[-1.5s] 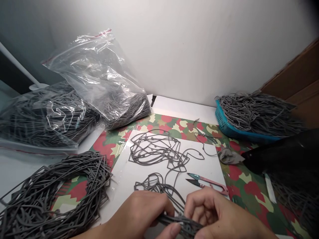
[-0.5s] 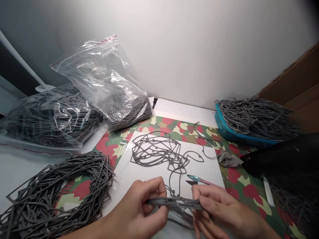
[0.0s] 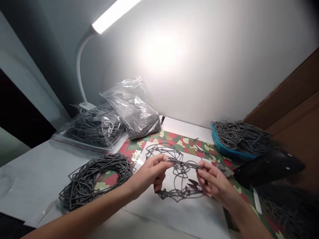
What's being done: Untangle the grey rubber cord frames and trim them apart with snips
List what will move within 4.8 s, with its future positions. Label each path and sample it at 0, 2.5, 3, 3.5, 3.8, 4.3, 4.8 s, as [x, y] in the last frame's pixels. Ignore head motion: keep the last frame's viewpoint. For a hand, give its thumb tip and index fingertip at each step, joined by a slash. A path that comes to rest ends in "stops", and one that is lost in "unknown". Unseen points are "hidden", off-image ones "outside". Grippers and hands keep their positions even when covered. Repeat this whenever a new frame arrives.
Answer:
bundle of grey rubber cord frames: [163, 152] [168, 162] [167, 166] [171, 150] [182, 147] [187, 126] [183, 129]
left hand: [174, 162]/[164, 167] [146, 179]/[147, 174] [142, 189]/[143, 184] [183, 138]/[183, 138] [183, 132]/[184, 131] [177, 120]/[176, 119] [178, 119]/[173, 118]

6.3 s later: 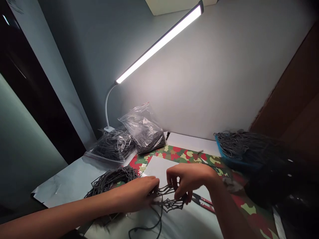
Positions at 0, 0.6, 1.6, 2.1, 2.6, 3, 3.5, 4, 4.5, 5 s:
bundle of grey rubber cord frames: [165, 198] [170, 176] [174, 195] stops
left hand: [156, 197]/[153, 197] [175, 175]/[174, 164] [173, 183]/[168, 194] [173, 190]/[168, 192] [173, 191]/[171, 194] [174, 187]/[170, 197] [175, 184]/[169, 199] [174, 181]/[166, 197] [173, 179]/[164, 197] [172, 185]/[168, 192]
right hand: [178, 199]/[173, 188] [166, 186]/[169, 178] [181, 194]/[184, 201] [182, 196]/[184, 203] [180, 194]/[184, 201] [179, 196]/[184, 202] [180, 192]/[183, 205] [179, 186]/[183, 208] [180, 185]/[181, 207] [179, 190]/[183, 200]

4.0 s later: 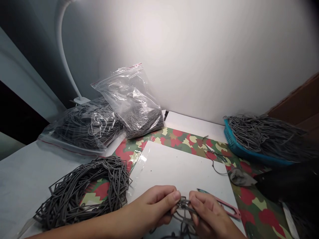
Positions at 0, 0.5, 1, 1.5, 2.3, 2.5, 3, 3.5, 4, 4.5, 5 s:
bundle of grey rubber cord frames: [184, 212] [184, 213] [184, 211] [185, 208] [172, 204] [174, 199] [172, 203] [179, 223] [179, 205] stops
left hand: [186, 193]/[171, 210] [184, 190]/[168, 210] [182, 195]/[173, 201] [181, 200]/[174, 195] [158, 175]/[157, 174] [165, 170]/[160, 175] [174, 214]/[180, 173] [177, 228]/[181, 219] [173, 206]/[171, 206] [179, 188]/[170, 198] [182, 194]/[173, 204]
right hand: [190, 194]/[193, 219] [193, 194]/[190, 218] [193, 205]/[194, 211] [198, 199]/[195, 205] [189, 213]/[192, 212] [193, 207]/[196, 208] [183, 229]/[187, 220] outside/[186, 229] [189, 214]/[188, 205] [190, 198]/[191, 210] [193, 191]/[194, 214]

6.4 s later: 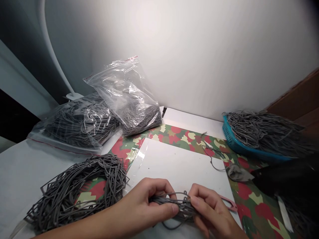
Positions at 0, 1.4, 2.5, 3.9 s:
bundle of grey rubber cord frames: [179, 207] [177, 210] [174, 208] [170, 209]
left hand: [179, 209]/[174, 210] [178, 193]/[171, 207] [177, 211]/[176, 218] [172, 212]/[176, 218]
right hand: [190, 193]/[193, 212] [187, 200]/[191, 216] [181, 219]/[182, 220] [205, 192]/[203, 192]

